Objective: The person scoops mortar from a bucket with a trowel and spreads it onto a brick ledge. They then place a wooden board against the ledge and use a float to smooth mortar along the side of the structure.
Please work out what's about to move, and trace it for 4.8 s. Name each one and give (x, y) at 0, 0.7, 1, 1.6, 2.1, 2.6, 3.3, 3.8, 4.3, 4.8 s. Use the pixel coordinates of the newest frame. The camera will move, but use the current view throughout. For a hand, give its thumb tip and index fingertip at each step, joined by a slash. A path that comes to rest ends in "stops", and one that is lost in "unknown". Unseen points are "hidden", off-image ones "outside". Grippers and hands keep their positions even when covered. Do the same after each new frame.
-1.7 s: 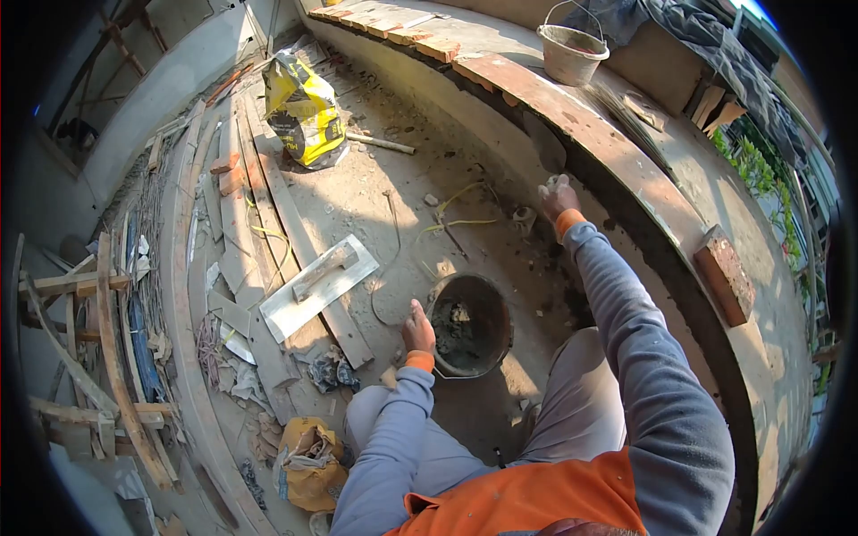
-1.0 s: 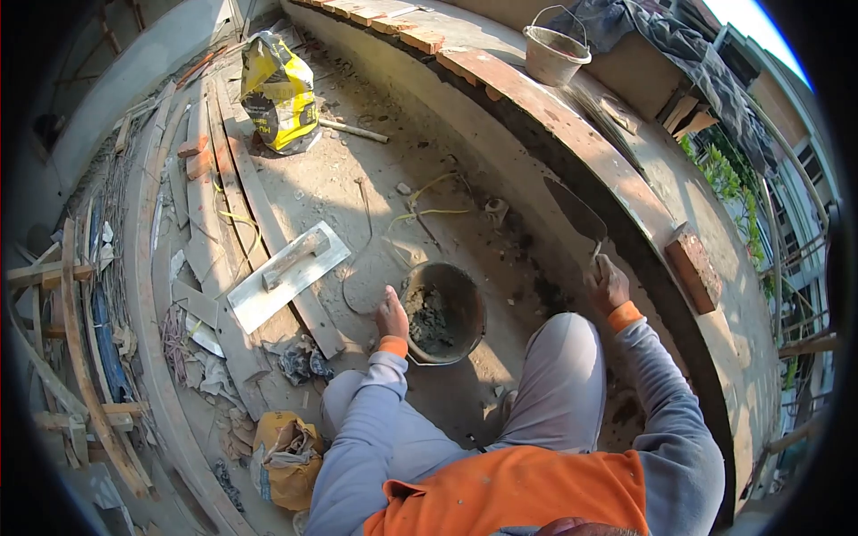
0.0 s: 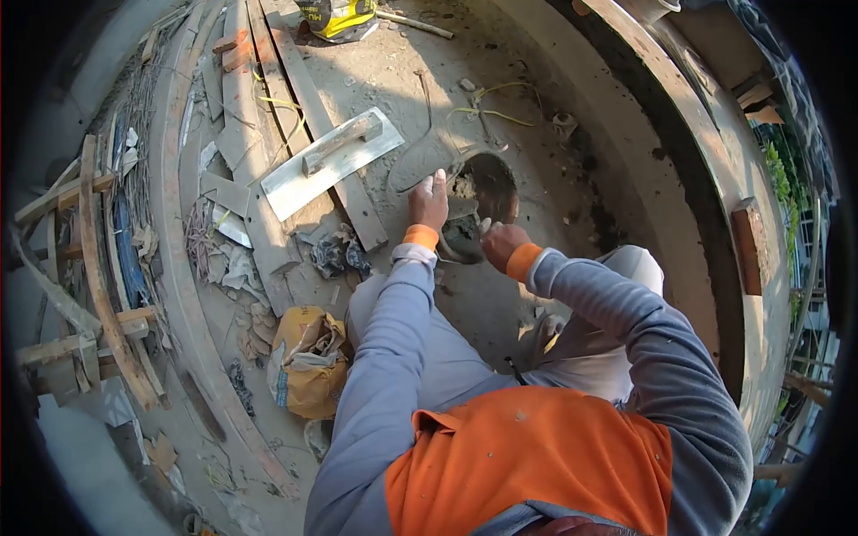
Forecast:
pointed steel trowel: (468, 218) (481, 199) (486, 213) (489, 219) (492, 225) (489, 220) (500, 210) (489, 231) (530, 153) (507, 25)
left hand: (440, 172)/(438, 188) (445, 172)/(445, 186) (455, 176)/(449, 191) (452, 173)/(449, 187) (467, 180)/(459, 197) (448, 170)/(445, 188) (449, 171)/(447, 188) (438, 171)/(440, 186) (419, 173)/(428, 187) (422, 174)/(428, 189)
right hand: (493, 242)/(495, 228) (523, 241)/(524, 238) (530, 250)/(530, 248) (516, 252)/(525, 253) (534, 241)/(531, 236) (533, 249)/(533, 237) (545, 218)/(547, 215) (524, 247)/(528, 235) (600, 193)/(605, 176) (574, 67)/(580, 72)

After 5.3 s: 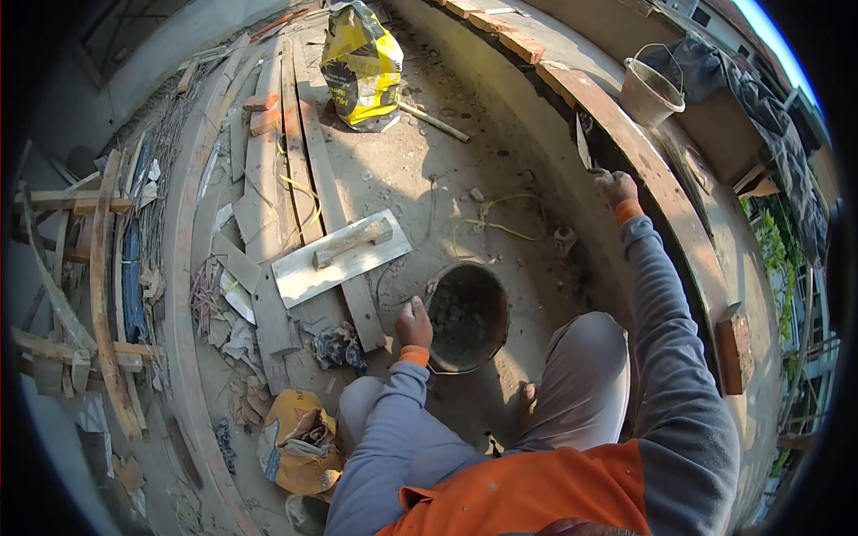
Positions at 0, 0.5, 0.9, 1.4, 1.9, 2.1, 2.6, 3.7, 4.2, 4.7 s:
pointed steel trowel: (583, 146) (593, 161) (582, 131) (563, 156) (594, 150) (605, 162) (542, 164) (598, 152) (617, 191) (608, 181)
left hand: (416, 297)/(419, 307) (424, 296)/(426, 307) stops
right hand: (597, 179)/(605, 185) (613, 201)/(629, 195) (598, 158)/(605, 168) (580, 182)/(586, 183) (609, 182)/(616, 184) (618, 195)/(628, 193) (594, 182)/(600, 189) (578, 179)/(586, 182) (596, 228)/(602, 228) (590, 220)/(595, 220)

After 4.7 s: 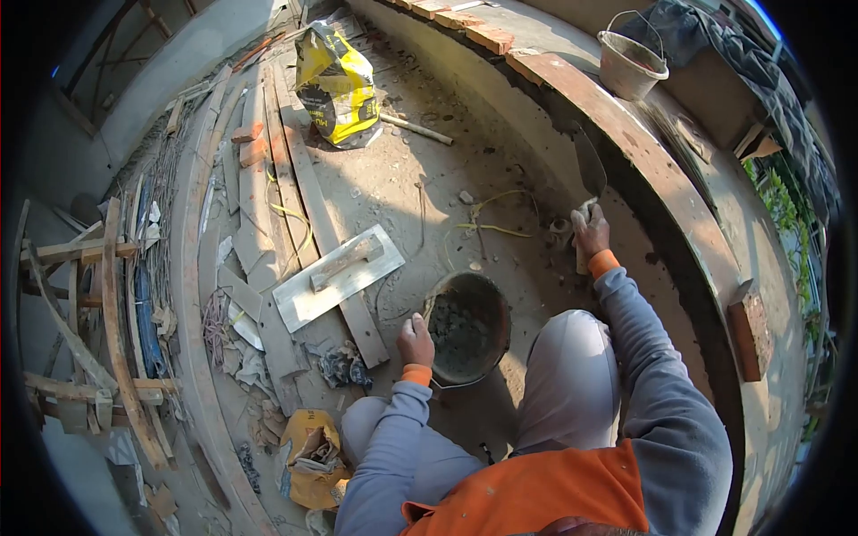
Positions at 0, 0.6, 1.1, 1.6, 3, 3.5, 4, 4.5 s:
dark mortar bucket: (465, 328) (467, 327) (470, 329) (473, 338) (476, 343) (465, 345) stops
pointed steel trowel: (591, 166) (553, 163) (569, 147) (620, 205) (492, 327) (475, 372) (474, 354) (485, 354)
left hand: (416, 314)/(419, 323) (417, 315)/(419, 325) (419, 315)/(422, 326) (432, 320)/(435, 329) (444, 310)/(442, 320) (464, 320)/(457, 329) (441, 313)/(437, 322) (456, 320)/(451, 329)
right hand: (577, 211)/(584, 210) (555, 208)/(556, 206) (582, 187)/(583, 189) (632, 251)/(632, 251) (545, 362)/(553, 355) (505, 380)/(507, 376) (503, 374)/(505, 364) (503, 371)/(507, 359)

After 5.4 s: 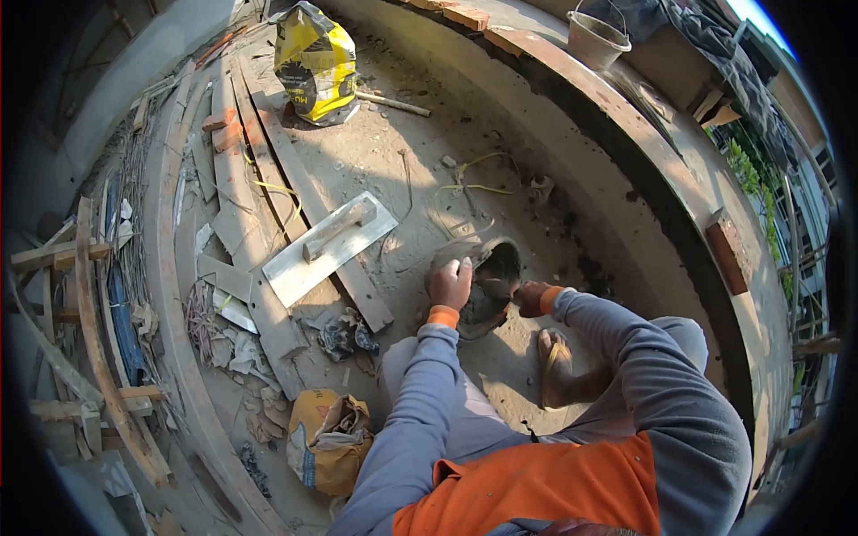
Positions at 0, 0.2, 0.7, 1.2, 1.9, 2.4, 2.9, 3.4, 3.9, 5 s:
dark mortar bucket: (480, 283) (479, 281) (476, 276) (474, 279) (473, 270) (479, 271) (482, 257) (477, 260) (481, 260) (493, 253)
pointed steel trowel: (495, 288) (477, 311) (483, 282) (489, 272) (481, 287) (496, 214) (516, 75) (525, 79) (508, 80) (498, 72)
left hand: (467, 259)/(460, 274) (458, 256)/(451, 272) (445, 253)/(444, 269) (447, 254)/(446, 269) (434, 252)/(438, 267) (436, 252)/(441, 269) (445, 250)/(448, 267) (433, 254)/(435, 271) (441, 252)/(444, 267) (456, 249)/(457, 267)
right hand: (527, 309)/(520, 303) (514, 322)/(507, 314) (527, 290)/(522, 283) (534, 283)/(536, 280) (526, 304)/(524, 297) (561, 237)/(554, 220) (533, 89)/(543, 96) (543, 96)/(548, 103) (547, 100)/(554, 95) (491, 106)/(502, 94)

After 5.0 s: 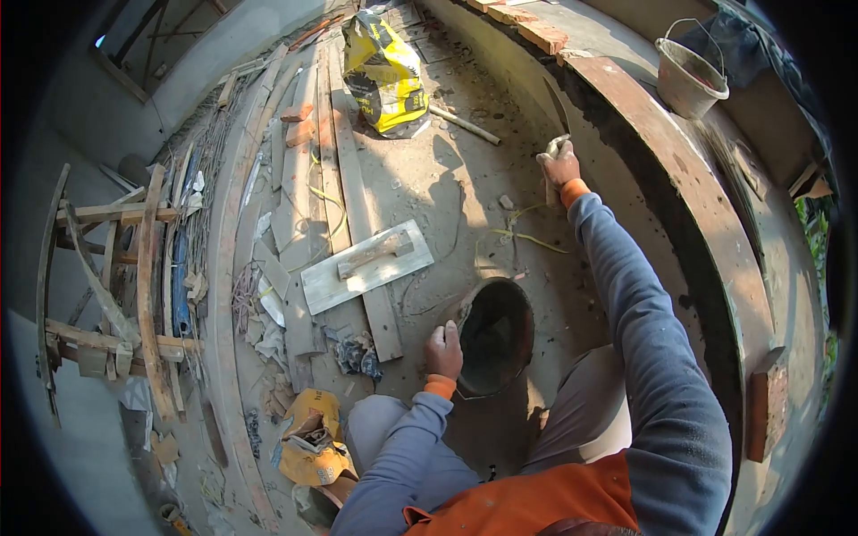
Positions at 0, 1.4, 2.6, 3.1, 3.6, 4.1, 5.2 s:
pointed steel trowel: (558, 113) (590, 120) (608, 143) (594, 139) (607, 131) (666, 230) hidden
right hand: (543, 154)/(560, 141) (568, 168)/(584, 158) (596, 196)/(601, 195) (578, 190)/(584, 184) (588, 164)/(591, 167) (644, 299)/(655, 293) unknown

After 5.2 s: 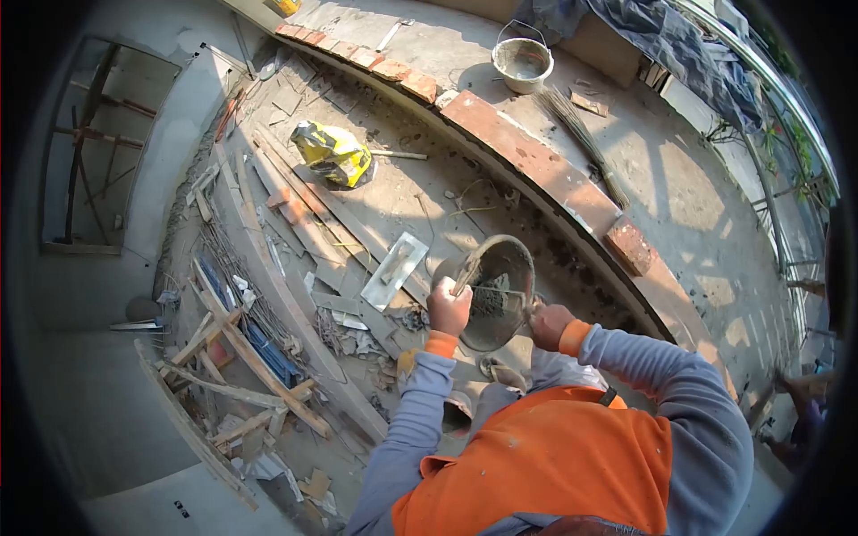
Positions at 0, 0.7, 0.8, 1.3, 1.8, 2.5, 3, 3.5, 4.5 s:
dark mortar bucket: (491, 292) (541, 235) (551, 228) (526, 153) (447, 103) (364, 119) (334, 114) (353, 123) (367, 152)
pointed steel trowel: (499, 301) (568, 247) (571, 227) (522, 217) (486, 140) (417, 155) (370, 142) (384, 90) (450, 86)
left hand: (467, 287)/(454, 296) (546, 233)/(534, 224) (556, 227)/(546, 215) (510, 163)/(493, 161) (431, 109)/(418, 115) (365, 131)/(356, 135) (323, 120)/(315, 137) (334, 136)/(332, 149) (347, 163)/(346, 170)
right hand: (535, 326)/(537, 325) (590, 277)/(590, 275) (599, 262)/(601, 257) (544, 244)/(547, 242) (510, 174)/(520, 164) (436, 171)/(443, 168) (397, 152)/(403, 145) (412, 87)/(419, 89) (442, 105)/(453, 105)

